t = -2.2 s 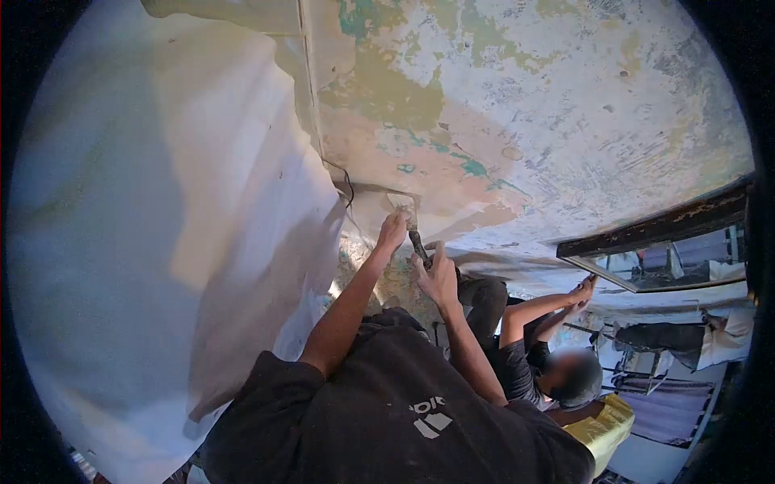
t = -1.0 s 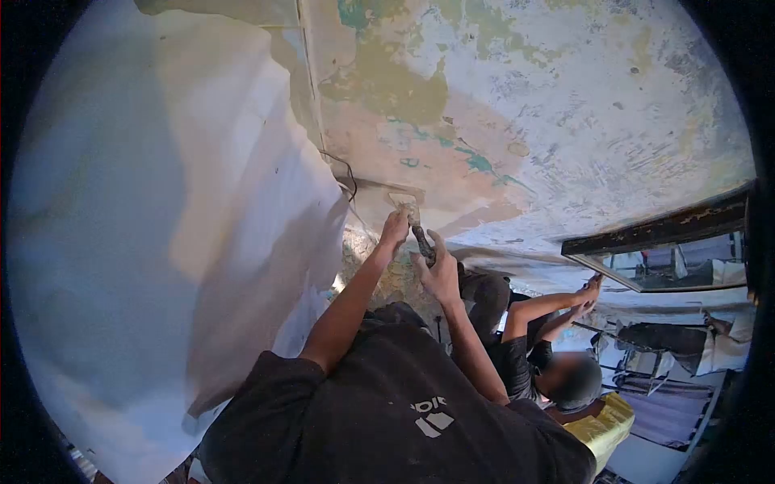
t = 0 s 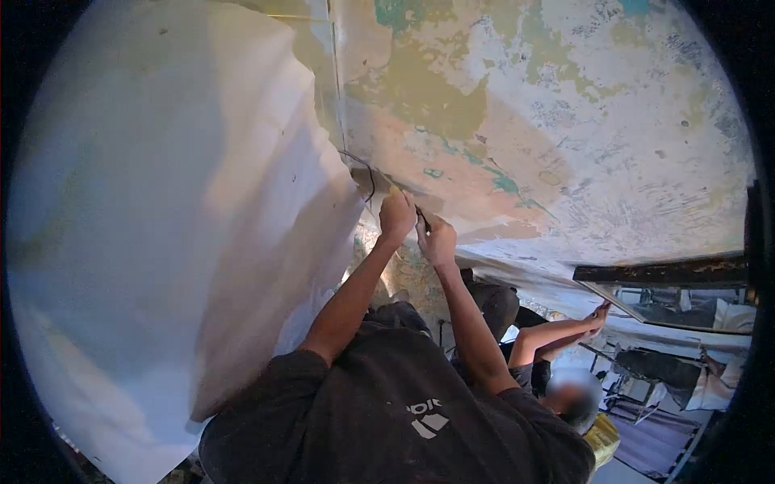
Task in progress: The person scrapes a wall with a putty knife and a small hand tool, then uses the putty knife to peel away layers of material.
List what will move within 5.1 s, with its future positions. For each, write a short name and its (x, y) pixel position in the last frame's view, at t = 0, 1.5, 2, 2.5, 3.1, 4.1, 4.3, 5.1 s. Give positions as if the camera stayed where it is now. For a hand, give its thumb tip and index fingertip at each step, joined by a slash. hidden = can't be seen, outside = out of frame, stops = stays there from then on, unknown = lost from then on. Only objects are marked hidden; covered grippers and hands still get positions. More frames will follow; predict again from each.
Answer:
putty knife with dark handle: (418, 211) (431, 228) (441, 255) (442, 261) (443, 262) (394, 212) (392, 209) (389, 205)
left hand: (407, 191)/(400, 196) (392, 192)/(386, 195) (383, 184)/(382, 187) (378, 181)/(377, 183) (392, 205)/(381, 203) (383, 186)/(371, 182) (386, 188)/(375, 181) (381, 193)/(381, 189)
right hand: (421, 220)/(421, 208) (439, 244)/(441, 234) (447, 273)/(452, 265) (450, 278)/(455, 269) (451, 277)/(454, 268) (393, 227)/(398, 219) (390, 221)/(395, 215) (386, 221)/(391, 209)

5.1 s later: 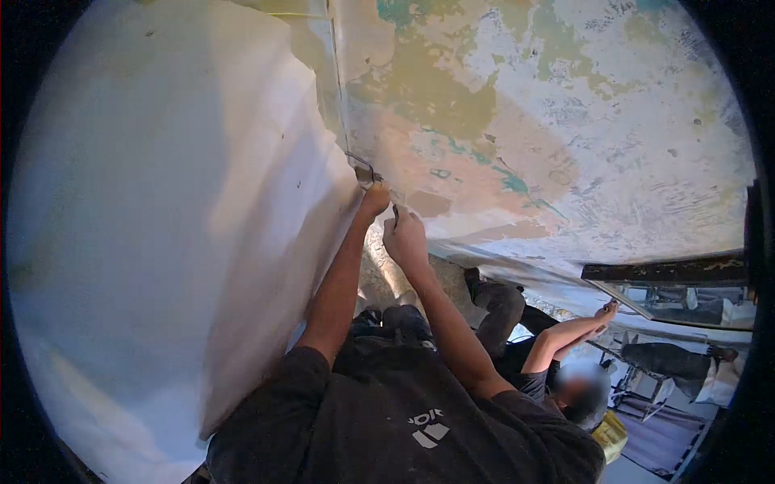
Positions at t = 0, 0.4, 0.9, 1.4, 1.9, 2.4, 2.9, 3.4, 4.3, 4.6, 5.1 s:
left hand: (386, 195)/(386, 190) (382, 193)/(382, 189) (383, 191)/(382, 190) (380, 203)/(379, 203) (380, 174)/(382, 180) (383, 188)/(386, 194) (389, 190)/(395, 195) (389, 193)/(395, 199) (393, 194)/(401, 203) (386, 177)/(395, 187) (397, 199)/(404, 209)
right hand: (393, 224)/(398, 211) (389, 216)/(396, 206) (386, 215)/(394, 207) (386, 208)/(392, 200) (372, 209)/(388, 198) (374, 212)/(388, 208) (377, 213)/(389, 209) (389, 223)/(400, 216) (389, 214)/(382, 222) (381, 195)/(376, 199) (387, 204)/(383, 210)

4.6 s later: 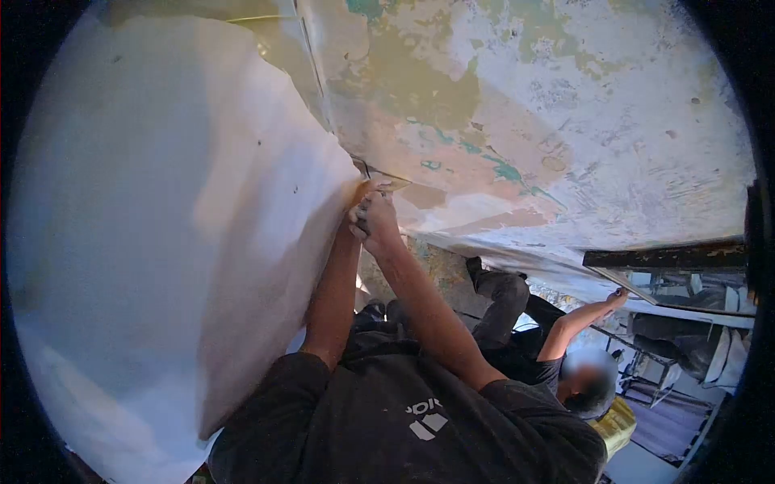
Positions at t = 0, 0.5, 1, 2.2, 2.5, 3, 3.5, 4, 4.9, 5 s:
putty knife with dark handle: (380, 192) (392, 195) (390, 196) (452, 224) (453, 218) (457, 218) (459, 221) (463, 222) stops
left hand: (376, 172)/(386, 181) (389, 193)/(397, 203) (383, 183)/(390, 193) (447, 205)/(448, 212) (454, 204)/(453, 212) (455, 211)/(451, 215) (454, 213)/(451, 213) (460, 208)/(452, 208) (459, 213)/(457, 212) (461, 209)/(459, 211)
right hand: (371, 191)/(366, 195) (378, 199)/(373, 205) (383, 191)/(377, 199) (446, 237)/(455, 229) (451, 224)/(455, 222) (454, 224)/(459, 223) (459, 226)/(461, 227) (463, 227)/(464, 230) (465, 228)/(467, 234) (464, 233)/(469, 235)

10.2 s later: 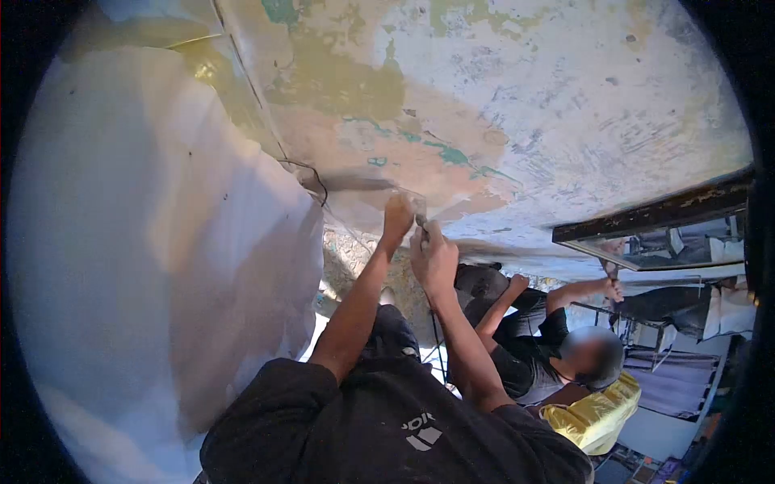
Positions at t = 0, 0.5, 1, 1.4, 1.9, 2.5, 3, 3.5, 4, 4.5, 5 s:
left hand: (414, 203)/(409, 202) (422, 202)/(421, 202) (417, 199)/(414, 203) (411, 203)/(410, 202) (413, 201)/(410, 201) (407, 204)/(405, 204) (410, 210)/(408, 212) (404, 211)/(402, 214) (400, 195)/(401, 203) (396, 200)/(398, 206) (403, 196)/(404, 204)
right hand: (419, 229)/(425, 233) (428, 229)/(435, 230) (424, 222)/(432, 227) (424, 223)/(431, 228) (421, 222)/(427, 227) (409, 223)/(416, 222) (414, 244)/(423, 243) (412, 248)/(418, 242) (408, 230)/(414, 222) (406, 232)/(411, 222) (412, 225)/(417, 219)

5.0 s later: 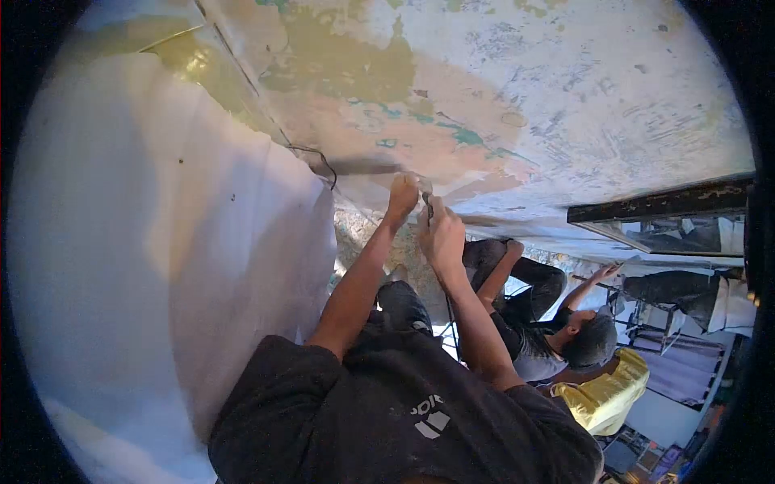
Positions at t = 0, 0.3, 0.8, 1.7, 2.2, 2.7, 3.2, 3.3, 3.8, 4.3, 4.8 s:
putty knife with dark handle: (426, 197) (426, 197) (427, 196) (425, 196) (421, 194) (420, 194) (419, 191) (417, 190) (407, 197) (418, 235) (424, 252)
left hand: (414, 176)/(416, 184) (415, 177)/(418, 183) (414, 182)/(414, 185) (415, 181)/(415, 183) (411, 181)/(409, 183) (407, 178)/(404, 180) (408, 182)/(406, 181) (407, 180)/(406, 180) (396, 185)/(397, 184) (411, 210)/(414, 219) (404, 217)/(404, 228)
right hand: (426, 209)/(431, 202) (424, 210)/(430, 205) (428, 209)/(434, 203) (425, 210)/(431, 205) (425, 204)/(432, 200) (421, 209)/(429, 204) (420, 208)/(428, 203) (419, 202)/(425, 200) (411, 204)/(418, 201) (419, 251)/(417, 252) (426, 265)/(429, 271)

